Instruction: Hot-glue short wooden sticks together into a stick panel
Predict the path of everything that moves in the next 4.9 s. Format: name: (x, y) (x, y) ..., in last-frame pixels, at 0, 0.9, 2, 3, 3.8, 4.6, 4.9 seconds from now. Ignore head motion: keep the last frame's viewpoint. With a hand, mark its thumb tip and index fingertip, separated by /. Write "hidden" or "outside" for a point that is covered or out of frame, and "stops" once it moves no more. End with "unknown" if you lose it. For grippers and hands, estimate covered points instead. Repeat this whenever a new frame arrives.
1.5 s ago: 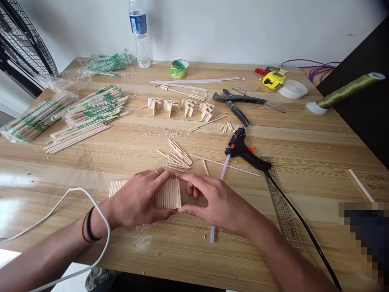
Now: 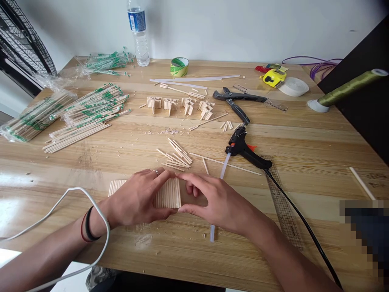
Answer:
glued wooden stick panel: (156, 195) (156, 196) (157, 193) (155, 188) (152, 182) (147, 174) (147, 175)
black hot glue gun: (241, 147) (241, 147) (241, 147) (241, 147) (252, 135) (232, 170) (227, 180)
left hand: (174, 209)/(179, 179) (175, 208)/(178, 179) (170, 206)/(181, 177) (168, 201)/(172, 172) (168, 190)/(167, 166) (164, 181)/(160, 154) (166, 185)/(162, 156)
right hand: (181, 208)/(175, 178) (180, 208)/(173, 176) (176, 216)/(174, 180) (252, 137)/(248, 133) (244, 145)/(247, 137) (231, 176)/(225, 189) (215, 203)/(223, 198)

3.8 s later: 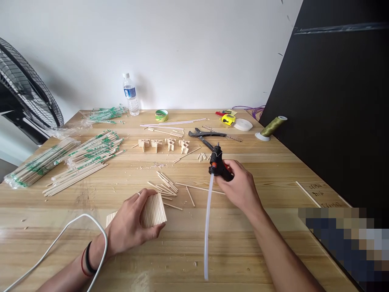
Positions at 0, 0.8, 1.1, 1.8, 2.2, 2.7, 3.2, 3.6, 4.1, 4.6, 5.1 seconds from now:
glued wooden stick panel: (146, 213) (142, 206) (141, 207) (142, 209) (143, 210) (144, 212) (145, 213) (145, 215) (146, 217) (147, 220) (140, 206)
black hot glue gun: (220, 165) (204, 196) (201, 204) (202, 207) (202, 206) (202, 205) (202, 203) (202, 202) (203, 200) (203, 199) (202, 185)
left hand: (160, 221)/(158, 197) (156, 212)/(152, 187) (158, 215)/(153, 189) (159, 216)/(155, 190) (159, 217)/(155, 191) (159, 219)/(158, 191) (160, 222)/(159, 192) (160, 225)/(161, 194) (160, 229)/(162, 197) (160, 233)/(165, 198) (154, 213)/(152, 188)
right hand: (216, 174)/(217, 167) (199, 201)/(203, 213) (191, 223)/(202, 220) (188, 219)/(199, 223) (188, 219)/(197, 224) (189, 217)/(195, 222) (188, 215)/(195, 220) (189, 214)/(197, 219) (189, 211)/(191, 213) (190, 209)/(193, 214) (191, 187)/(201, 196)

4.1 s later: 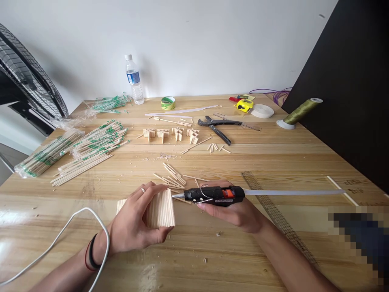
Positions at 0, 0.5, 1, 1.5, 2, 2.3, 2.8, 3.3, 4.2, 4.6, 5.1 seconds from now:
glued wooden stick panel: (151, 211) (152, 213) (145, 199) (150, 210) (150, 214) (149, 214) (150, 220) stops
black hot glue gun: (215, 195) (215, 194) (215, 178) (225, 163) (221, 164) stops
short wooden stick: (181, 200) (181, 200) (181, 200) (181, 200) (181, 200) (179, 198) (179, 211) (178, 215) (174, 217) stops
left hand: (166, 223)/(169, 190) (166, 227)/(171, 191) (160, 207)/(157, 181) (165, 223)/(170, 196) (166, 231)/(169, 202) (168, 228)/(166, 203) (170, 237)/(166, 209) (170, 232)/(169, 211) (170, 228)/(169, 215) stops
right hand: (199, 206)/(201, 208) (199, 204)/(204, 209) (200, 180)/(212, 189) (228, 170)/(226, 162) (204, 181)/(200, 182) (189, 202)/(180, 199) (186, 219)/(179, 210) (185, 221)/(181, 218) (182, 223)/(179, 218) (180, 222)/(174, 205) (180, 223)/(173, 207)

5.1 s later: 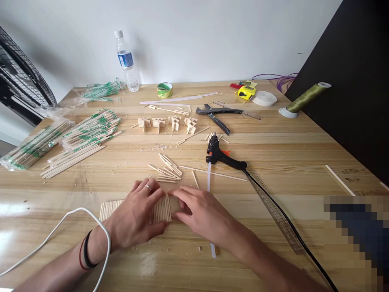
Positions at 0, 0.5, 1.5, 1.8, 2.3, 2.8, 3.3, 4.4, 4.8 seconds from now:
right hand: (175, 213)/(168, 198) (177, 211)/(169, 203) (177, 211)/(169, 205) (178, 211)/(170, 206) (177, 211)/(170, 206) (176, 212)/(170, 206) (177, 212)/(170, 206) (177, 212)/(168, 202) (177, 212)/(170, 205)

